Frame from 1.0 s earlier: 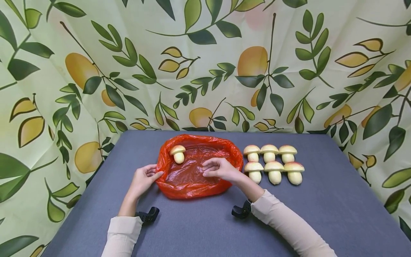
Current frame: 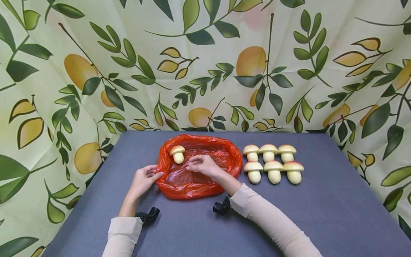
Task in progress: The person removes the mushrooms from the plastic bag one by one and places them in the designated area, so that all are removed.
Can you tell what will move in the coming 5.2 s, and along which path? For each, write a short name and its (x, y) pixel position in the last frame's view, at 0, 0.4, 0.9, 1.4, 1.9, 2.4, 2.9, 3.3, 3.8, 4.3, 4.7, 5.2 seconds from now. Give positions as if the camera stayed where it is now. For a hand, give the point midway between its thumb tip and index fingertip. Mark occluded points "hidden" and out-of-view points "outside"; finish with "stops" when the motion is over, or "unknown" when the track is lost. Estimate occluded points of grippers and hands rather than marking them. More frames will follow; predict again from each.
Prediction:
cream toy mushroom with reddish cap: (178, 153) (178, 153) (178, 153) (178, 153) (178, 153) (179, 154) (179, 153) (181, 152) (181, 152) (183, 154) (184, 154) (188, 158)
right hand: (189, 166) (185, 160) (184, 157) (182, 156) (180, 157) (178, 160) (179, 159) (181, 157) (183, 157) (185, 160) (185, 161) (190, 165)

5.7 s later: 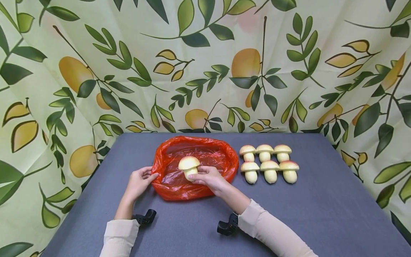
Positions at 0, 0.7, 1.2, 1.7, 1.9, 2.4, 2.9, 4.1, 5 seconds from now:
cream toy mushroom with reddish cap: (189, 166) (199, 170) (205, 173) (212, 175) (214, 176) (222, 179) (230, 178) (243, 187) (253, 191)
right hand: (192, 174) (203, 177) (207, 182) (213, 184) (216, 185) (223, 189) (230, 188) (246, 198) (257, 201)

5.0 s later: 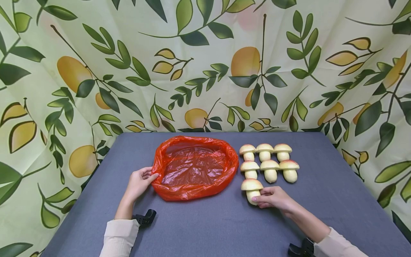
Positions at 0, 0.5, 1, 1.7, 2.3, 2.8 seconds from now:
left hand: (157, 173) (157, 173) (157, 173) (157, 173) (154, 169) (156, 148)
right hand: (257, 201) (259, 203) (261, 204) (263, 205) (265, 204) (290, 156)

